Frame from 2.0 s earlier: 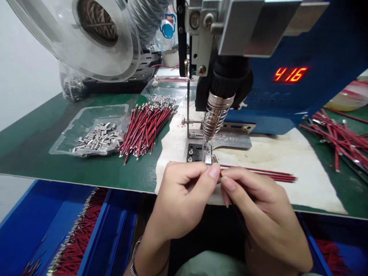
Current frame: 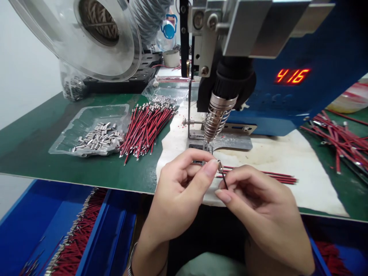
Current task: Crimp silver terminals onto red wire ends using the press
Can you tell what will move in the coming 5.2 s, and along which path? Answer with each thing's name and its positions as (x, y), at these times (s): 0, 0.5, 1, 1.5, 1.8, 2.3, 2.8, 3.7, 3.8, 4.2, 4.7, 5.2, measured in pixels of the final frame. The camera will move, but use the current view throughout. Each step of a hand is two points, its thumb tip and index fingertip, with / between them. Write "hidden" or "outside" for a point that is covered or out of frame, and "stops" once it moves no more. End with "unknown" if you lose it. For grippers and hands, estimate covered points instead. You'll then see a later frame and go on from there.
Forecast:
red and black wire with silver terminal: (225, 182) (226, 179) (236, 178) (184, 166) hidden hidden hidden hidden hidden hidden hidden hidden
left hand: (217, 162)/(216, 168) (223, 169)/(200, 190) (207, 192)/(209, 206) (178, 187)/(182, 195) (132, 128)/(128, 138) (109, 107)/(104, 118) (118, 131)/(116, 134) (193, 136)/(194, 137) (200, 135)/(197, 136) (183, 134)/(177, 139) (195, 131)/(185, 140) (199, 140)/(190, 146)
right hand: (214, 188)/(221, 193) (215, 188)/(221, 190) (222, 180)/(234, 193) (215, 195)/(214, 177) (214, 197)/(211, 186) (212, 198)/(212, 193) (213, 191)/(211, 197) (238, 177)/(232, 173) (237, 177)/(234, 174) (238, 176)/(234, 173) (239, 173)/(236, 172) (236, 174)/(234, 172)

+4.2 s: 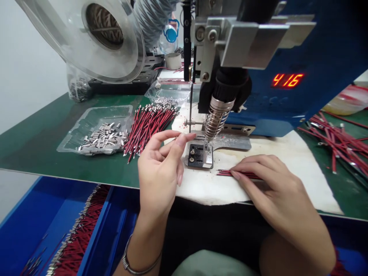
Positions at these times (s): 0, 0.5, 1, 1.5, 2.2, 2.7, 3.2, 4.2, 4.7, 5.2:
small silver terminal: (190, 136) (196, 134) (200, 141) (202, 143) (203, 143) (202, 144) (203, 140) (205, 144) stops
red and black wire: hidden hidden hidden hidden (243, 170) (248, 165) (233, 160) (233, 146) stops
left hand: (185, 133)/(179, 138) (197, 131)/(186, 140) (200, 139)/(191, 145) (203, 141)/(195, 147) (203, 140)/(195, 147) (204, 142)/(198, 146) (204, 137)/(199, 143) (207, 141)/(203, 145) (207, 140)/(200, 141) (207, 141)/(200, 147)
right hand: (236, 174)/(233, 171) (237, 172)/(235, 171) (235, 173)/(233, 170) (235, 174)/(233, 171) (233, 174)/(234, 172) (238, 168)/(235, 165) (226, 162)/(222, 168) (221, 148)/(218, 150) (218, 148)/(216, 151) (218, 149)/(216, 151)

